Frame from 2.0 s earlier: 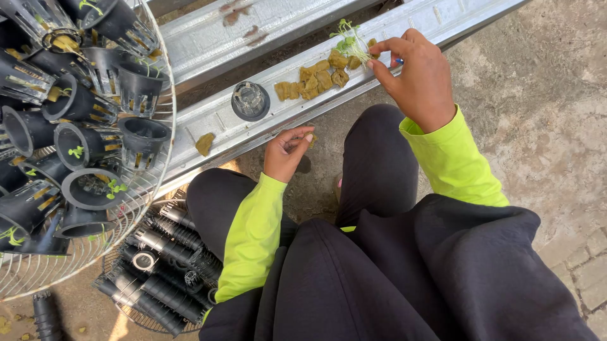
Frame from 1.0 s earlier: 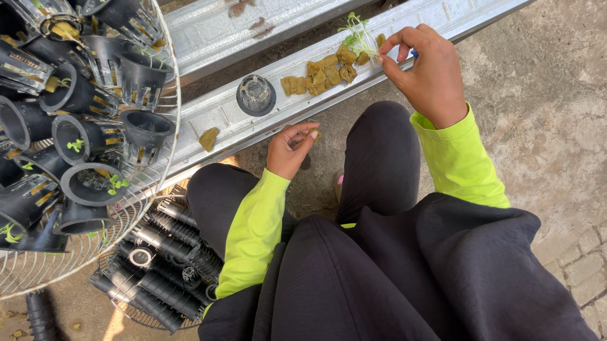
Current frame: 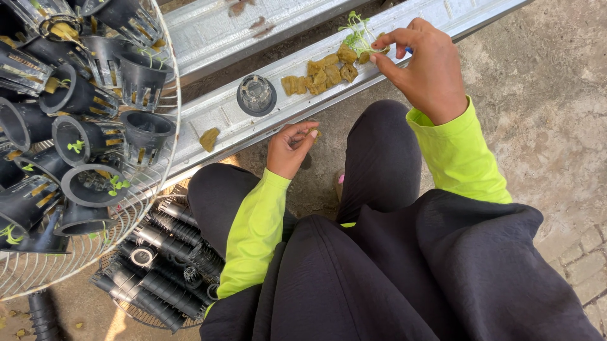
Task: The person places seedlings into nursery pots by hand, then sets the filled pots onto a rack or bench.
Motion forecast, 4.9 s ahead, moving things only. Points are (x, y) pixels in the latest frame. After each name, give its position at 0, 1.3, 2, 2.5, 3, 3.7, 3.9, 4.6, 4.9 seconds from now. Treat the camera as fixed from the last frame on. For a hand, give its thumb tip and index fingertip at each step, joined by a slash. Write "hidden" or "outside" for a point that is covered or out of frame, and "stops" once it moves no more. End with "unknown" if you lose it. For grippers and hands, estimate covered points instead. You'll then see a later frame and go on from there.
small green seedling sprig: hidden (408, 11) (363, 99) (317, 157) (312, 155) (317, 150) (317, 146) (306, 144) (304, 146)
olive-brown rockwool piece: (317, 134) (316, 134) (315, 154) (296, 179) (288, 177) (294, 176) (295, 173) stops
thin blue stick tool: (408, 50) (455, 32) (403, 117) (366, 165) (368, 168) (374, 170) (370, 173) (374, 170) (360, 180)
left hand: (314, 133)/(317, 124) (314, 134)/(316, 125) (312, 150)/(318, 138) (322, 169)/(323, 160) (314, 165)/(312, 156) (319, 162)/(319, 154) (320, 159)/(319, 151) (316, 156)/(318, 148) (315, 157)/(317, 148)
right hand: (379, 58)/(380, 45) (413, 24)/(411, 24) (373, 114)/(370, 113) (337, 168)/(332, 166) (334, 178)/(332, 163) (331, 166)/(335, 147) (330, 165)/(334, 145) (336, 159)/(337, 149) (323, 169)/(325, 160)

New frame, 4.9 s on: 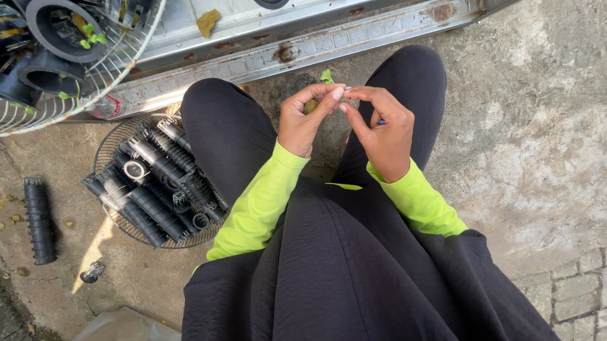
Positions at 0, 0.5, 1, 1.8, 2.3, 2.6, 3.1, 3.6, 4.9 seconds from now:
small green seedling sprig: (329, 80) (328, 79) (328, 79) (350, 79) (336, 86) (329, 87) (327, 87) (325, 85) (318, 81)
olive-brown rockwool piece: (310, 106) (309, 106) (310, 105) (324, 95) (327, 91) (332, 90) stops
thin blue stick tool: (381, 122) (383, 118) (374, 120) (396, 103) (386, 108) (384, 109) (382, 110) (378, 115) (364, 124)
left hand: (338, 95)/(341, 88) (336, 94)/(338, 86) (339, 94)/(341, 87) (334, 105)/(320, 60) (333, 101)/(325, 69) (326, 98)/(325, 68) (328, 104)/(323, 67) (330, 104)/(323, 68) (322, 95)/(328, 80)
right hand: (344, 106)/(348, 95) (349, 102)/(352, 90) (343, 97)/(349, 89) (361, 96)/(363, 90) (347, 102)/(350, 96) (343, 102)/(346, 96) (343, 100)/(346, 93) (341, 98)/(345, 91) (338, 101)/(336, 91)

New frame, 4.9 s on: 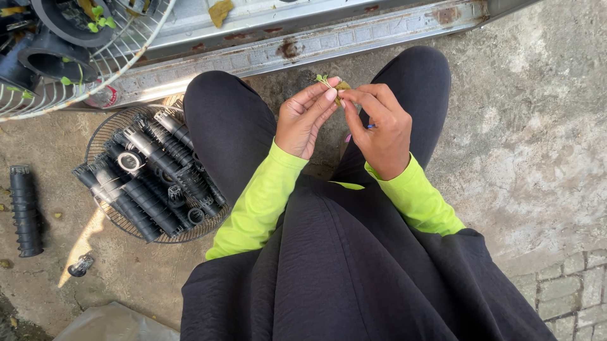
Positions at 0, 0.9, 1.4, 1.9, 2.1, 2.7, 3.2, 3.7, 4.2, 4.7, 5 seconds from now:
small green seedling sprig: (325, 81) (330, 77) (322, 87) (318, 87) (319, 86) (324, 85) (323, 91) (317, 80) (314, 76) (326, 83) (356, 79)
olive-brown rockwool piece: (340, 91) (337, 93) (336, 91) (337, 88) (337, 88) (340, 91) (334, 95) (326, 82) (322, 82) (328, 91) (354, 94)
thin blue stick tool: (371, 126) (373, 119) (378, 119) (382, 117) (383, 116) (389, 113) (378, 112) (362, 109) (355, 107) (357, 116) (383, 118)
left hand: (328, 96)/(334, 81) (332, 102)/(337, 79) (329, 100)/(331, 84) (330, 98)/(330, 81) (330, 97)/(329, 83) (340, 98)/(332, 79) (340, 103)/(333, 85) (329, 90)/(326, 77) (324, 91)/(324, 67) (329, 98)/(330, 68) (339, 95)/(329, 54)
right hand: (345, 102)/(344, 92) (346, 101)/(344, 90) (345, 102)/(346, 91) (344, 105)/(347, 94) (341, 105)/(347, 93) (350, 102)/(372, 65) (343, 103)/(344, 91) (335, 99)/(336, 87) (328, 95)/(332, 87) (332, 105)/(343, 101) (356, 103)/(364, 101)

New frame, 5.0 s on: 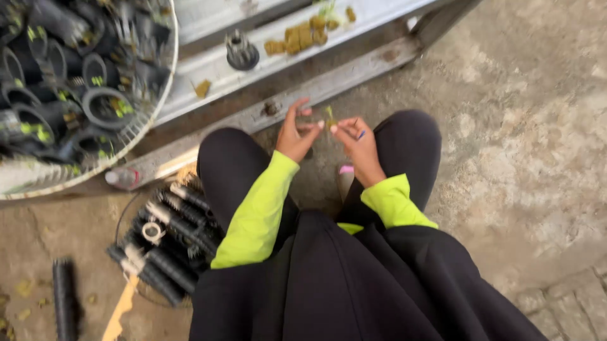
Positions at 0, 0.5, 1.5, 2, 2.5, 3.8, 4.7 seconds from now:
small green seedling sprig: (329, 113) (346, 107) (348, 90) (333, 97) (328, 103) hidden hidden
olive-brown rockwool piece: (331, 124) (346, 120) (348, 101) (342, 104) (337, 109) (341, 106) (336, 109)
black slotted net pot: (241, 52) (240, 40) (315, 92) (308, 90) (311, 92) (319, 99) (317, 103)
thin blue stick tool: (359, 135) (378, 136) (380, 119) (360, 128) (355, 129) (364, 119) (358, 122)
left hand: (320, 127)/(304, 101) (254, 45)/(230, 11) (313, 96)/(312, 79) (303, 92)/(309, 88) (308, 95)/(308, 87) (319, 103)/(314, 88) (317, 104)/(316, 99)
right hand: (335, 130)/(341, 127) (350, 126)/(359, 124) (351, 109)/(360, 105) (343, 111)/(350, 106) (335, 113)/(342, 107) (338, 109)/(342, 100) (331, 115)/(338, 104)

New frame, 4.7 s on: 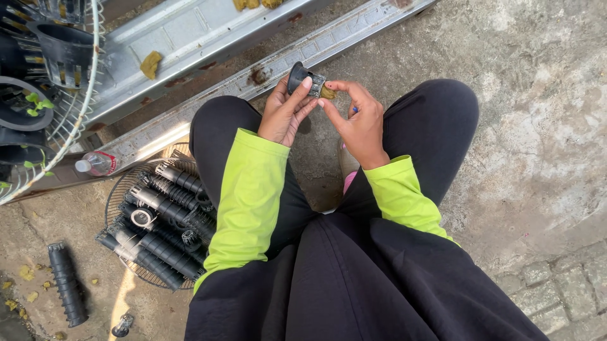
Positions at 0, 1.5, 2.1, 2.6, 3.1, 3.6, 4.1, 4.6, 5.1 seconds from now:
black slotted net pot: (305, 81) (306, 82) (308, 81) (308, 80) (308, 79) (312, 80) (319, 77) (329, 76) (336, 70)
thin blue stick tool: (355, 109) (354, 115) (354, 117) (361, 109) (361, 105) (367, 103) (372, 99) (378, 103) (377, 106)
left hand: (305, 83)/(305, 75) (304, 84)/(308, 78) (306, 82)/(309, 78) (309, 82)/(307, 71) (308, 82)/(306, 69) (312, 85)/(304, 64) (325, 89)/(310, 59) (339, 90)/(323, 57) (341, 84)/(330, 60)
right hand: (321, 100)/(330, 86) (326, 99)/(330, 85) (329, 98)/(327, 89) (327, 96)/(331, 86) (328, 94)/(333, 86) (334, 91)/(335, 85) (341, 89)/(344, 83) (353, 91)/(350, 84) (357, 88)/(354, 85)

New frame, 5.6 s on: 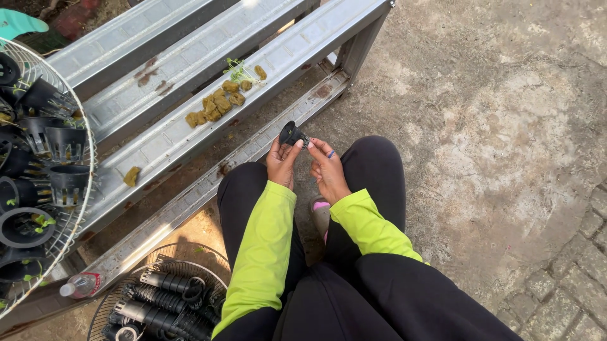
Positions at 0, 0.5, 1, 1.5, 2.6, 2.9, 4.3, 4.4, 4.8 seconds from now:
small green seedling sprig: hidden (299, 128) (245, 120) hidden hidden hidden hidden hidden hidden
black slotted net pot: (293, 135) (298, 127) (247, 119) hidden hidden hidden hidden hidden hidden
thin blue stick tool: (330, 154) (334, 150) (327, 160) (321, 159) (320, 131) (285, 130) hidden hidden hidden
left hand: (300, 143)/(290, 129) (307, 140)/(293, 124) (262, 142)/(225, 115) (87, 144)/(13, 139) (175, 229)/(155, 223) (239, 231)/(223, 221) (200, 279)/(174, 296) (199, 277)/(174, 298) (212, 279)/(181, 291)
right hand: (311, 144)/(310, 142) (315, 141)/(317, 130) (323, 133)/(319, 131) (314, 136)/(311, 134) (294, 129)/(302, 111) (261, 129)/(259, 118) (204, 289)/(189, 297) (203, 293)/(190, 298) (203, 292)/(185, 291)

